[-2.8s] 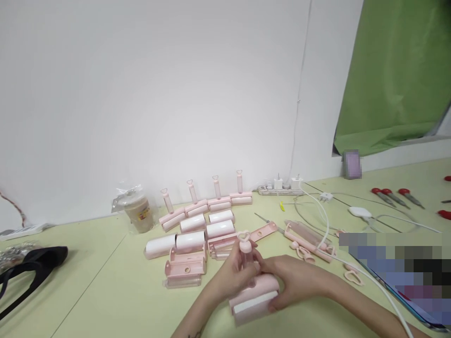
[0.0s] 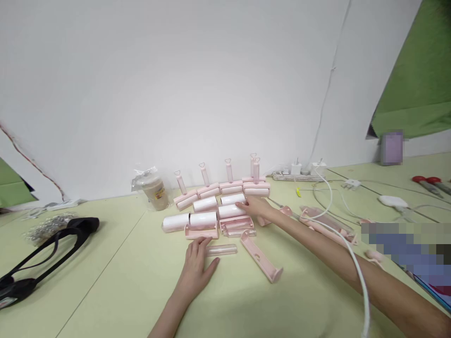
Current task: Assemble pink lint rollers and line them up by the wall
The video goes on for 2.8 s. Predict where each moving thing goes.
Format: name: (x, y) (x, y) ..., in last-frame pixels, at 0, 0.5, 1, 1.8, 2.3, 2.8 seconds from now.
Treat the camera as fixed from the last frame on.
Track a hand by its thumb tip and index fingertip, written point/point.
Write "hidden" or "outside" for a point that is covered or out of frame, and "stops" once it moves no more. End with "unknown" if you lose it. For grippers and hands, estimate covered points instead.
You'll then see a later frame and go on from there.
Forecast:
white lint roll: (232, 211) (231, 210) (246, 198) (272, 222) (293, 241) (315, 233)
translucent pink bottle: hidden hidden hidden (268, 268) (258, 232) (280, 238)
right hand: (238, 206)/(239, 203) (241, 207)/(241, 204) (255, 207)/(257, 189) (279, 264)/(264, 263) (289, 230)/(278, 234) (312, 223)/(298, 219)

